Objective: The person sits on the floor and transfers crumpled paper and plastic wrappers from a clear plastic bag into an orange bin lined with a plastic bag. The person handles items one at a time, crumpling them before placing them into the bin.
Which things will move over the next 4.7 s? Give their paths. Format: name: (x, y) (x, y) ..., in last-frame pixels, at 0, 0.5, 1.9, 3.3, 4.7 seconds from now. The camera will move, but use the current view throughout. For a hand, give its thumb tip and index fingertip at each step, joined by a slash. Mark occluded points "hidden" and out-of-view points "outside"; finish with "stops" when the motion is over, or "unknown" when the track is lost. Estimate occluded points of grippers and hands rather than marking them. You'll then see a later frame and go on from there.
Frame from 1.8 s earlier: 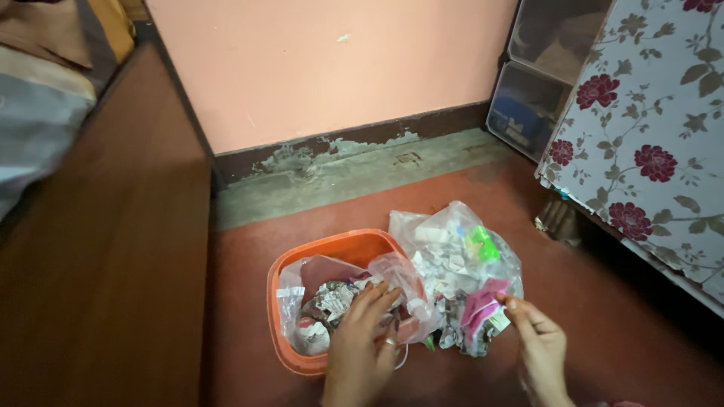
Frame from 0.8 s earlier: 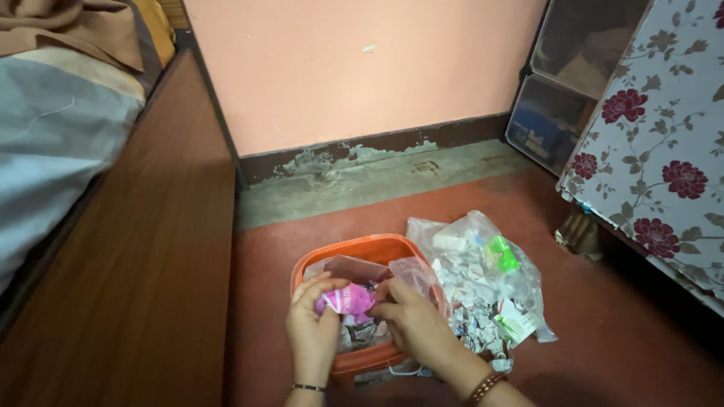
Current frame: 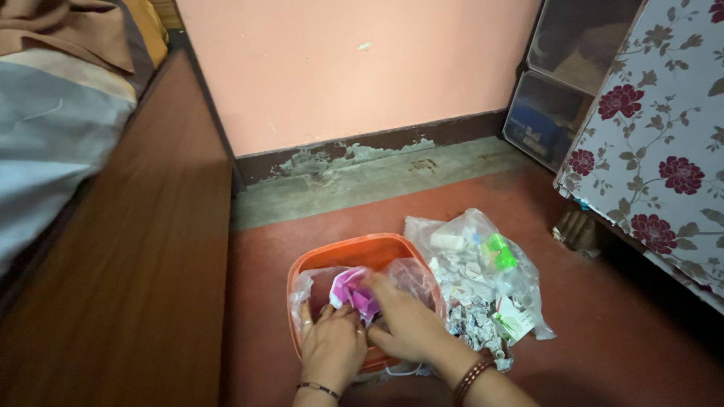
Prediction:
pink plastic wrapper: (353, 292) (351, 299) (371, 277) stops
small dark scrap: hidden (533, 374) (555, 348) hidden hidden
left hand: (358, 330)/(358, 324) (343, 326)/(338, 300) (425, 361)/(448, 327) (355, 299)/(361, 282) (386, 315)/(389, 280)
right hand: (374, 328)/(366, 280) (348, 326)/(348, 313) (556, 361)/(553, 341) (408, 293)/(393, 282) (450, 391)/(446, 377)

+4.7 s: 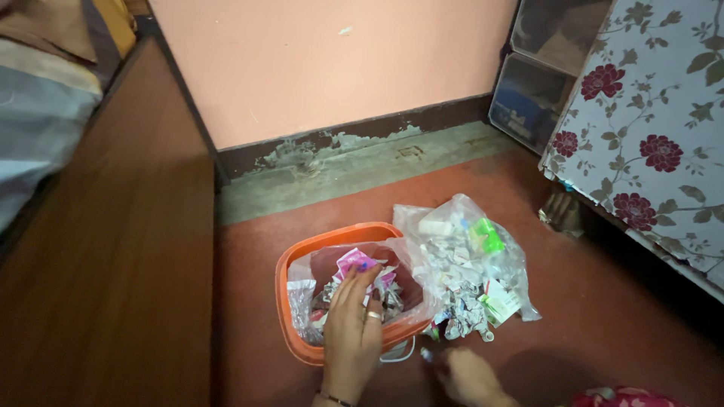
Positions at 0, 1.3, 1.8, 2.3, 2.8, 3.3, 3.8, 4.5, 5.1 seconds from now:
small white paper scrap: hidden hidden (490, 328) (491, 302) (376, 260) (378, 254) (358, 278) hidden hidden
left hand: (373, 302)/(374, 269) (402, 319)/(404, 281) (396, 315)/(400, 280) (390, 308)/(390, 273) (367, 289)/(357, 256) (329, 289)/(332, 260) (357, 291)/(355, 268) (349, 292)/(346, 262) (422, 343)/(441, 307)
right hand: (441, 373)/(436, 360) (485, 352)/(488, 319) (474, 348)/(476, 335) (485, 309)/(483, 296) (375, 290)/(374, 268) (369, 285)/(370, 260) (366, 290)/(371, 261) (373, 285)/(363, 267) (473, 349)/(471, 329)

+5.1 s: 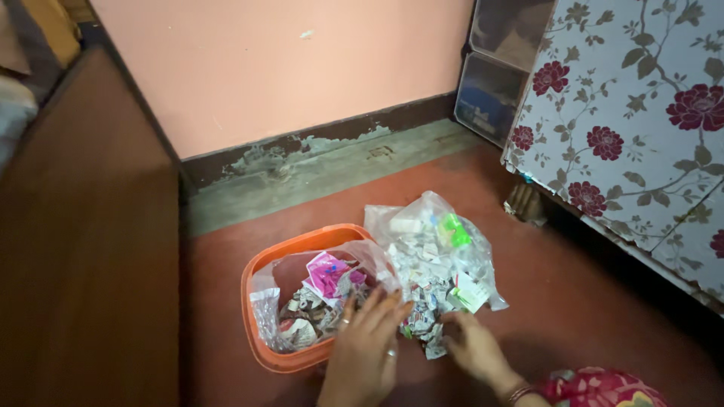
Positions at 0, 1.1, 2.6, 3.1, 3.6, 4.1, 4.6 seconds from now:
crumpled newspaper piece: (436, 343) (351, 284) (335, 293) (342, 290) (342, 290) (342, 290) hidden
crumpled printed paper scrap: hidden hidden hidden (430, 350) (432, 353) (437, 314) (320, 281)
left hand: (389, 340)/(406, 302) (347, 302)/(343, 275) (319, 320)/(325, 286) (376, 338)/(395, 293) (403, 395)/(420, 334) (406, 350)/(418, 298) (311, 290)/(313, 269)
right hand: (445, 339)/(443, 320) (355, 308)/(348, 270) (333, 309)/(343, 269) (442, 299)/(436, 285) (443, 361)/(429, 334) (440, 327)/(436, 314) (327, 294)/(328, 259)

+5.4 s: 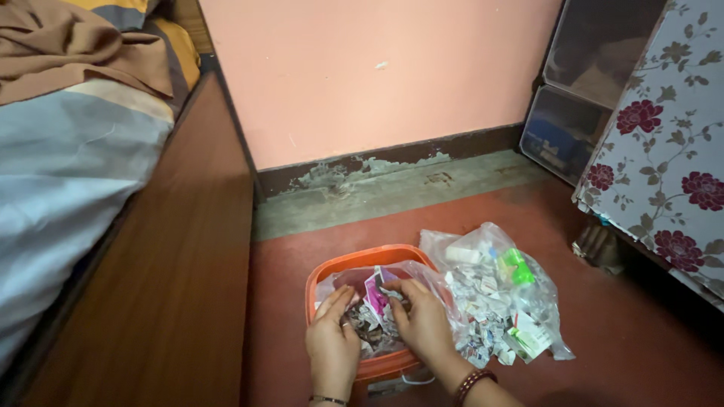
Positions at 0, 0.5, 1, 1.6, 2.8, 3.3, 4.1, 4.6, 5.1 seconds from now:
large wad of newspaper scraps: hidden hidden hidden hidden (513, 336) (509, 339) (421, 299) (387, 300) (384, 308)
left hand: (342, 321)/(351, 288) (362, 334)/(364, 288) (371, 344)/(367, 304) (455, 368)/(459, 313) (473, 382)/(484, 341) (465, 355)/(476, 330) (399, 322)/(395, 289) (387, 310)/(378, 279) (345, 325)/(358, 289)
right hand: (391, 300)/(387, 287) (397, 304)/(393, 284) (384, 328)/(376, 311) (493, 318)/(492, 298) (514, 339)/(510, 325) (516, 334)/(516, 328) (441, 322)/(431, 317) (405, 325)/(403, 311) (409, 301)/(414, 278)

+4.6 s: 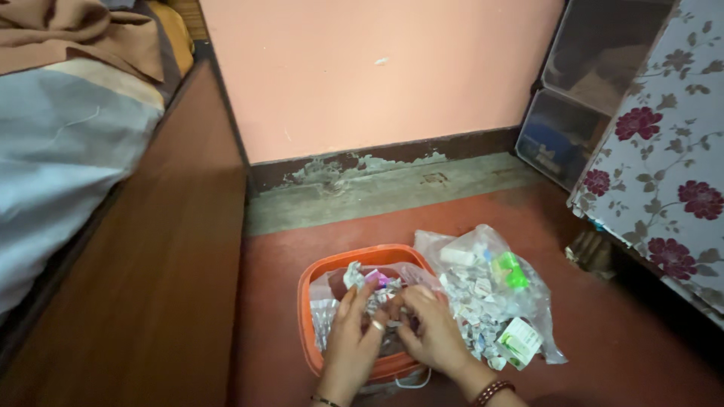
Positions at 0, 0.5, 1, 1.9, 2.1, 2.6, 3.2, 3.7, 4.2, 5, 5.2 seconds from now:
white and green carton: (519, 343) (519, 343) (519, 343) (519, 343) (519, 343) (519, 343) (520, 341) (512, 344) (490, 303) (379, 311) (371, 310)
left hand: (382, 311)/(374, 279) (340, 325)/(354, 289) (357, 331)/(353, 279) (383, 342)/(372, 337) (383, 346)/(369, 312) (428, 358)/(429, 316) outside/(473, 347) (458, 390)/(469, 340) (412, 340)/(412, 295) (364, 346)/(374, 287) (358, 333)/(360, 285)
right hand: (400, 326)/(398, 312) (405, 302)/(410, 280) (403, 316)/(394, 309) (382, 327)/(388, 326) (388, 330)/(388, 314) (457, 343)/(453, 324) (509, 363)/(540, 336) (499, 364)/(540, 338) (473, 332)/(528, 288) (394, 323)/(391, 289) (391, 318)/(387, 301)

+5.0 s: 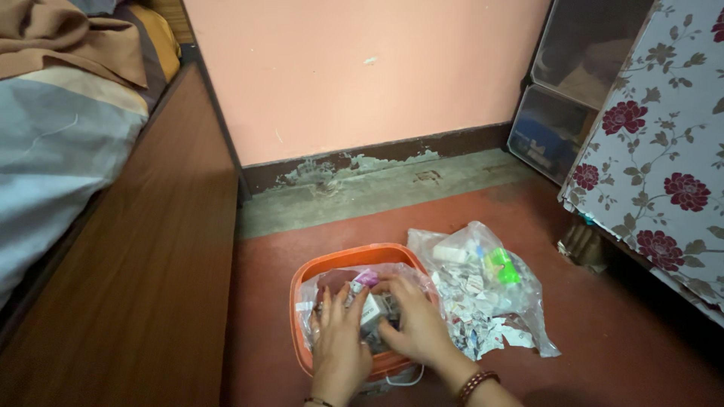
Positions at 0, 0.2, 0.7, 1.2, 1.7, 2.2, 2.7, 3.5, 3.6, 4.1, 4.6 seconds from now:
white and green carton: (370, 311) (362, 310) (354, 304) (349, 305) stops
bunch of torn paper scraps: hidden hidden hidden hidden hidden (464, 347) (458, 348) (460, 367) (458, 375) (480, 390) (383, 322)
left hand: (354, 347)/(363, 287) (348, 334)/(349, 286) (350, 337)/(346, 305) (360, 337)/(342, 321) (406, 353)/(411, 304) outside/(449, 351) outside/(449, 359) outside/(444, 358) outside/(442, 359) outside/(486, 358) (368, 336)/(379, 298)
right hand: (384, 323)/(380, 289) (381, 318)/(377, 300) (376, 324)/(365, 295) (370, 333)/(370, 302) (436, 315)/(424, 294) (473, 370)/(470, 340) (467, 369)/(451, 344) (469, 364)/(467, 358) (471, 371)/(468, 366) (502, 403)/(503, 394) (408, 319)/(399, 307)

